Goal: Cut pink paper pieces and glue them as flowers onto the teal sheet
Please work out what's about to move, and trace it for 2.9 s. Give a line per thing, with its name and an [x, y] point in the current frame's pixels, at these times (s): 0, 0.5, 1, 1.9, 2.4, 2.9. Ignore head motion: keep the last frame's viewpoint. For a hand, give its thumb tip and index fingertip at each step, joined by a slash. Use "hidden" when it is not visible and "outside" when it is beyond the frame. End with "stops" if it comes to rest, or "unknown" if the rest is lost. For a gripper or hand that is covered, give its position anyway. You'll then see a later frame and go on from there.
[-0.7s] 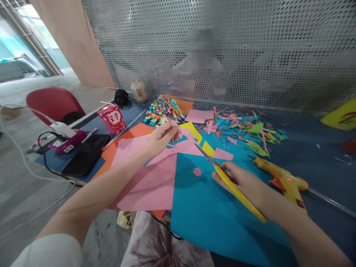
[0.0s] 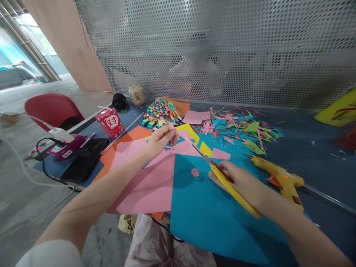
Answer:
yellow-handled scissors: [216, 169] [216, 170] [216, 170] [211, 153] [224, 147] [226, 147]
left hand: [179, 131]/[176, 137] [180, 132]/[176, 137] [181, 135]/[178, 140] [174, 154]/[184, 142] [185, 153]/[195, 143] [186, 151]/[186, 142]
right hand: [206, 172]/[218, 179] [205, 173]/[220, 180] [204, 173]/[220, 180] [206, 161]/[214, 159] [217, 153]/[225, 150] [218, 152]/[226, 151]

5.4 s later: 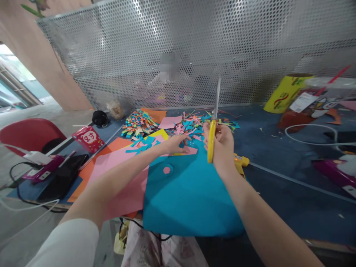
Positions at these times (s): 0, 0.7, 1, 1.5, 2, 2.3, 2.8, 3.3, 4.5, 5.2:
yellow-handled scissors: [214, 123] [205, 126] [204, 126] [200, 129] [187, 140] [191, 137] [191, 136] [191, 137] [184, 142] [181, 146]
small pink paper rectangle: [191, 151] [191, 151] [190, 150] [179, 138] [180, 142] stops
left hand: [187, 153]/[191, 142] [190, 155]/[193, 147] [188, 153]/[194, 145] [180, 133]/[177, 130] [162, 150]/[165, 140] [151, 161]/[161, 144] [157, 153]/[165, 143] [165, 151]/[163, 139] [146, 123]/[145, 127] [134, 142]/[137, 139]
right hand: [201, 122]/[211, 129] [195, 128]/[205, 131] [194, 129]/[204, 131] [191, 135]/[202, 133] [182, 147]/[193, 141] [185, 143]/[197, 138] [186, 143]/[198, 138] [186, 143]/[197, 138] [182, 147]/[190, 141] [178, 150]/[184, 145]

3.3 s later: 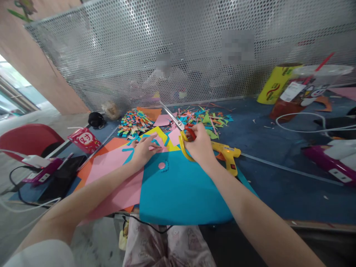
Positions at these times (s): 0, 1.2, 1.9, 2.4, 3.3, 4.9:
yellow-handled scissors: [183, 132] [177, 137] [175, 141] [171, 145] [169, 146] [181, 141]
pink paper strip: hidden hidden hidden hidden [125, 132] [141, 127]
left hand: [161, 148]/[158, 136] [140, 121]/[140, 125] [131, 141]/[133, 137] [128, 140]/[128, 133] [128, 131]/[126, 129] [146, 129]/[144, 130]
right hand: [179, 138]/[189, 132] [176, 143]/[183, 136] [172, 146]/[178, 140] [169, 150]/[175, 144] [166, 151]/[174, 145] [169, 144]/[179, 145]

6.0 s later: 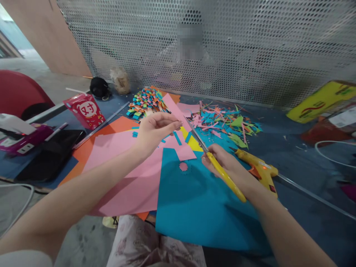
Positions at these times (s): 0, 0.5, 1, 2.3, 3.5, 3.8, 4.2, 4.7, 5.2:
pink paper strip: [176, 112] [177, 112] [176, 112] [178, 114] [179, 119] stops
left hand: [184, 123]/[177, 123] [185, 122]/[177, 123] [183, 123]/[176, 122] [185, 125]/[178, 125] [187, 126]/[179, 129] [187, 127]/[179, 129] [187, 127]/[179, 130] [186, 128]/[179, 130] [188, 130]/[180, 132]

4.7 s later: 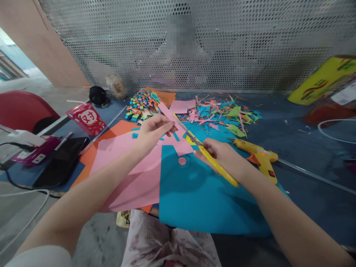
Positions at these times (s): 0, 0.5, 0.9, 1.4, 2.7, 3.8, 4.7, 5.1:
pink paper strip: [171, 117] [171, 118] [172, 119] [173, 120] [174, 124] [180, 129] [176, 125] [169, 115]
left hand: [178, 123]/[172, 127] [179, 125]/[174, 129] [178, 125]/[174, 129] [177, 121]/[173, 131] [174, 121]/[173, 130] [181, 126]/[178, 136] [174, 121]/[170, 122] [170, 120]/[167, 117]

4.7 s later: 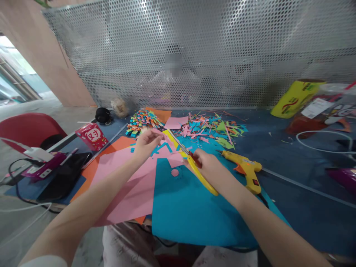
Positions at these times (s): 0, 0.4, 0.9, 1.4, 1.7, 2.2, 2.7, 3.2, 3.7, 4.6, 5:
yellow-handled scissors: [190, 158] [189, 159] [189, 160] [189, 160] [189, 160] [189, 161] [196, 153] [199, 149] [205, 143] [195, 152] [193, 152]
pink paper strip: [167, 140] [162, 132] [167, 135] [169, 141] [169, 141] [170, 143] [168, 147] hidden hidden hidden hidden
left hand: [165, 137]/[162, 137] [162, 135]/[160, 133] [165, 140]/[161, 124] [167, 144]/[160, 123] [167, 144]/[161, 124] [168, 144]/[161, 124] [166, 149]/[167, 144] [170, 152]/[176, 147] [182, 125]/[184, 123] [170, 161]/[173, 146] [179, 173]/[183, 156]
right hand: [183, 160]/[193, 163] [187, 162]/[195, 163] [185, 163]/[194, 162] [185, 163]/[193, 163] [186, 163]/[194, 164] [183, 164]/[192, 165] [188, 154]/[199, 160] [192, 149]/[201, 154] [196, 143]/[202, 148] [188, 151]/[197, 156] [187, 152]/[196, 157]

